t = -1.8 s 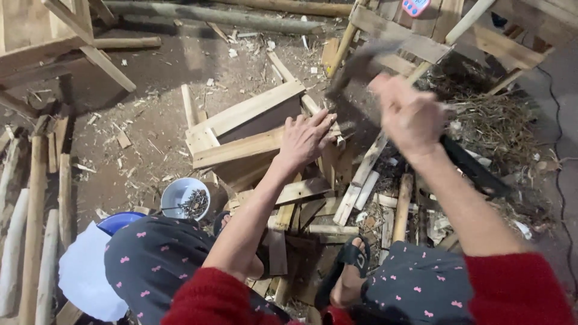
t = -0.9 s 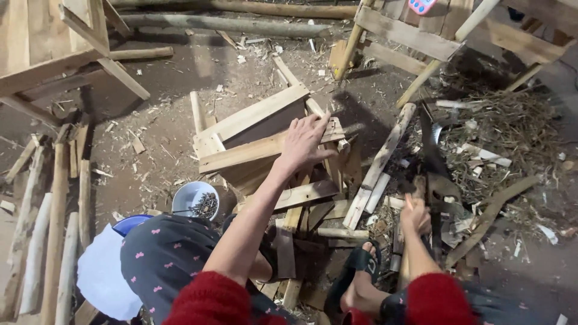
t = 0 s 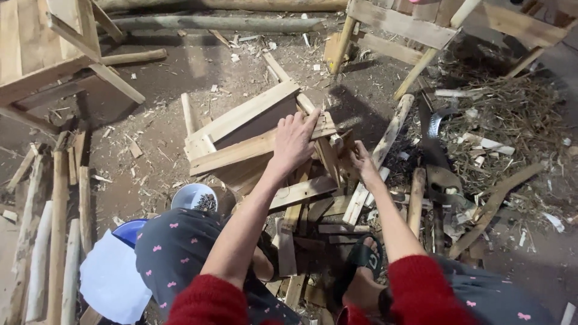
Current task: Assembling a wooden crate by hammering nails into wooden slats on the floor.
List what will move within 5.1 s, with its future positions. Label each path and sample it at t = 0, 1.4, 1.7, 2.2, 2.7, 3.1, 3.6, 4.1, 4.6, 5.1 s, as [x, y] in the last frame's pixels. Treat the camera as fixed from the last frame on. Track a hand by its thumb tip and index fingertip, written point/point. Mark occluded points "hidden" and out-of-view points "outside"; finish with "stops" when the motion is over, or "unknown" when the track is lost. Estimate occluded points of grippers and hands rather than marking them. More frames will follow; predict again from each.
claw hammer with black grip: hidden [396, 230] [401, 220] [401, 124] [407, 106] [410, 114] [417, 124] [423, 119] [418, 120] [417, 112]
left hand: [310, 140]/[318, 109] [319, 142]/[325, 110] [328, 140]/[330, 117] [330, 137]/[330, 119] [332, 137]/[331, 123] [330, 135]/[329, 124] [328, 136]/[331, 121] [331, 137]/[318, 114] [330, 141]/[321, 116] [329, 142]/[321, 117]
right hand: [355, 151]/[353, 149] [390, 228]/[399, 227] [398, 212]/[400, 218] [396, 118]/[388, 120] [389, 97]/[387, 94] [373, 96]/[393, 113] [387, 102]/[395, 116] [396, 102]/[399, 105] [380, 100]/[383, 106] [398, 97]/[397, 101]

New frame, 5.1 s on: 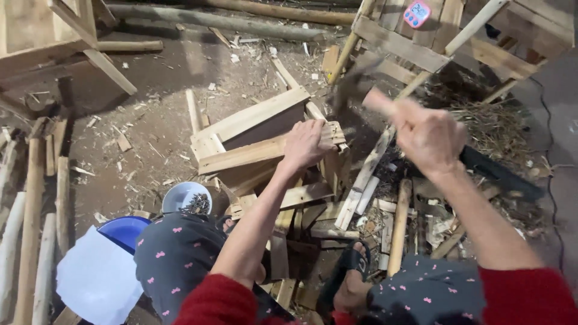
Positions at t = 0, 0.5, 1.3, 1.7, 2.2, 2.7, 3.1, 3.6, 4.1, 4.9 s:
claw hammer with black grip: [420, 128] [424, 113] [454, 162] [455, 161] [453, 162] [453, 165] [428, 171] [390, 209] [368, 237] hidden
left hand: [330, 150]/[323, 125] [332, 146]/[319, 123] [318, 147]/[322, 122] [322, 145]/[328, 123] [323, 150]/[331, 129] [318, 151]/[317, 121] [327, 151]/[324, 119] [330, 159]/[323, 116] [321, 153]/[321, 121] [327, 159]/[321, 125]
right hand: [404, 113]/[401, 116] [409, 90]/[408, 99] [443, 140]/[440, 144] [445, 144]/[441, 148] [441, 151]/[440, 152] [443, 153]/[441, 156] [415, 162]/[415, 166] [384, 195]/[394, 190] [362, 180]/[376, 168] [333, 153]/[332, 155]

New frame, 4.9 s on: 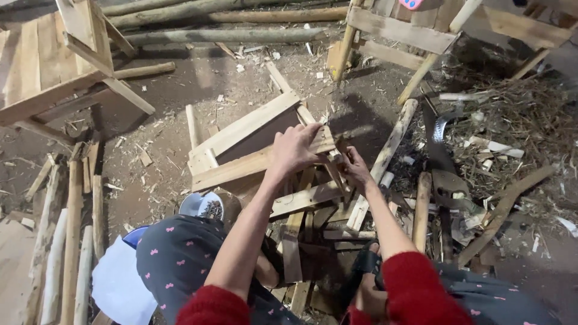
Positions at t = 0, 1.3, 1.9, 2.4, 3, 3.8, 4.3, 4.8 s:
claw hammer with black grip: hidden [407, 174] [403, 133] [402, 100] [398, 136] [407, 80] [397, 106] [389, 114]
left hand: [329, 160]/[321, 127] [310, 147]/[305, 133] [321, 146]/[307, 129] [312, 141]/[307, 131] [314, 144]/[309, 129] [308, 140]/[308, 131] [309, 141]/[307, 131] [313, 143]/[309, 131]
right hand: [340, 153]/[340, 155] [404, 162]/[401, 172] [381, 123]/[395, 131] [386, 94]/[400, 98] [369, 130]/[386, 136] [394, 82]/[404, 84] [389, 97]/[384, 93] [362, 101]/[373, 114]

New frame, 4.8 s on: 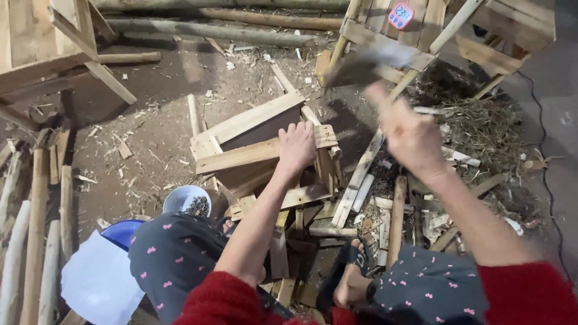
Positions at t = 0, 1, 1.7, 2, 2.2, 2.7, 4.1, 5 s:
claw hammer with black grip: [399, 117] [386, 147] [409, 114] [385, 141] [421, 103] [413, 101] [419, 102] [415, 146]
small slatted wooden crate-like chair: [265, 155] [263, 156] [264, 155] [265, 152] [262, 152] [262, 152] [263, 156] [277, 167]
left hand: [311, 144]/[307, 132] [309, 141]/[307, 132] [308, 141]/[307, 131] [306, 139]/[307, 129] [305, 138]/[306, 128] [306, 139]/[306, 130] [306, 142]/[307, 133] [334, 165]/[331, 153]
right hand: [373, 105]/[380, 117] [372, 146]/[382, 151] [391, 115]/[401, 118] [370, 143]/[379, 149] [410, 103]/[413, 109] [402, 98]/[401, 110] [406, 102]/[409, 107] [408, 150]/[408, 150]

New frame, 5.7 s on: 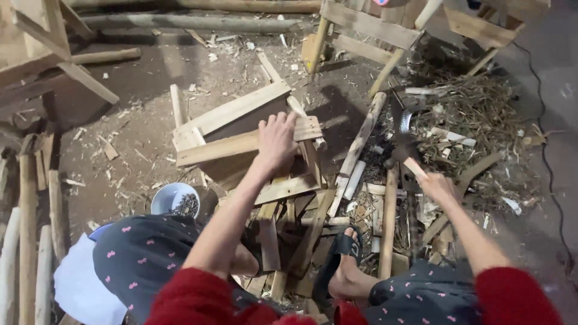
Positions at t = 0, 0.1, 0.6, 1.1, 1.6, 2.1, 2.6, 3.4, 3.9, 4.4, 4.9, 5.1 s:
claw hammer with black grip: [430, 183] [427, 189] [407, 215] [402, 215] stops
small slatted wooden crate-like chair: [251, 149] [252, 148] [254, 147] [242, 119] [259, 105] [285, 103] [280, 104] [283, 93] [287, 97] [283, 97] stops
left hand: [288, 138]/[294, 116] [279, 142]/[283, 109] [237, 151]/[239, 132] [210, 75]/[203, 68] [196, 62]/[203, 63] [206, 79]/[212, 87] [202, 113]/[212, 119] [213, 125]/[219, 124] [212, 133]/[222, 127] [219, 136]/[217, 129] [217, 133]/[219, 131] [217, 133]/[220, 133]
right hand: [419, 180]/[422, 188] [420, 181]/[419, 190] [402, 214]/[417, 211] [285, 180]/[291, 178] [302, 151]/[304, 152] [347, 121]/[353, 117] [327, 145]/[335, 144] [343, 136]/[353, 122] [345, 140]/[354, 127] [338, 157]/[352, 146] [344, 148]/[346, 147] [341, 147]/[343, 145]

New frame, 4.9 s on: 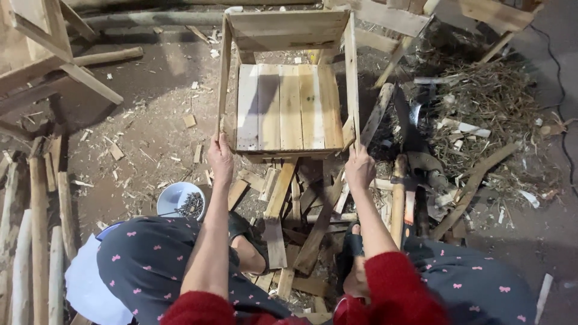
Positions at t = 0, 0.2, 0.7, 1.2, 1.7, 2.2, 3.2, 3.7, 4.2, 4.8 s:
small slatted wooden crate-like chair: [288, 95] [288, 95] [286, 95] [287, 94] [292, 96] [273, 99] [263, 95] [269, 92] [279, 89] [274, 96]
hand saw with dark blade: [414, 140] [414, 140] [414, 140] [414, 140] [414, 140] [414, 140] [414, 140] [414, 140] [414, 140] [405, 132]
left hand: [223, 136]/[225, 133] [223, 135]/[225, 135] [220, 134]/[226, 142] [220, 135]/[225, 143] [239, 128]/[235, 124] [236, 145]/[224, 143] [235, 145]/[212, 145] [237, 145]/[218, 143] [240, 146]/[233, 139] [242, 143]/[231, 145]
right hand: [352, 149]/[354, 147] [348, 148]/[351, 145] [360, 153]/[373, 144] [344, 142]/[356, 127] [351, 148]/[356, 137] [347, 124]/[354, 112] [402, 222]/[406, 233] [430, 210]/[440, 215] [440, 177]/[450, 186] [417, 163]/[432, 158]

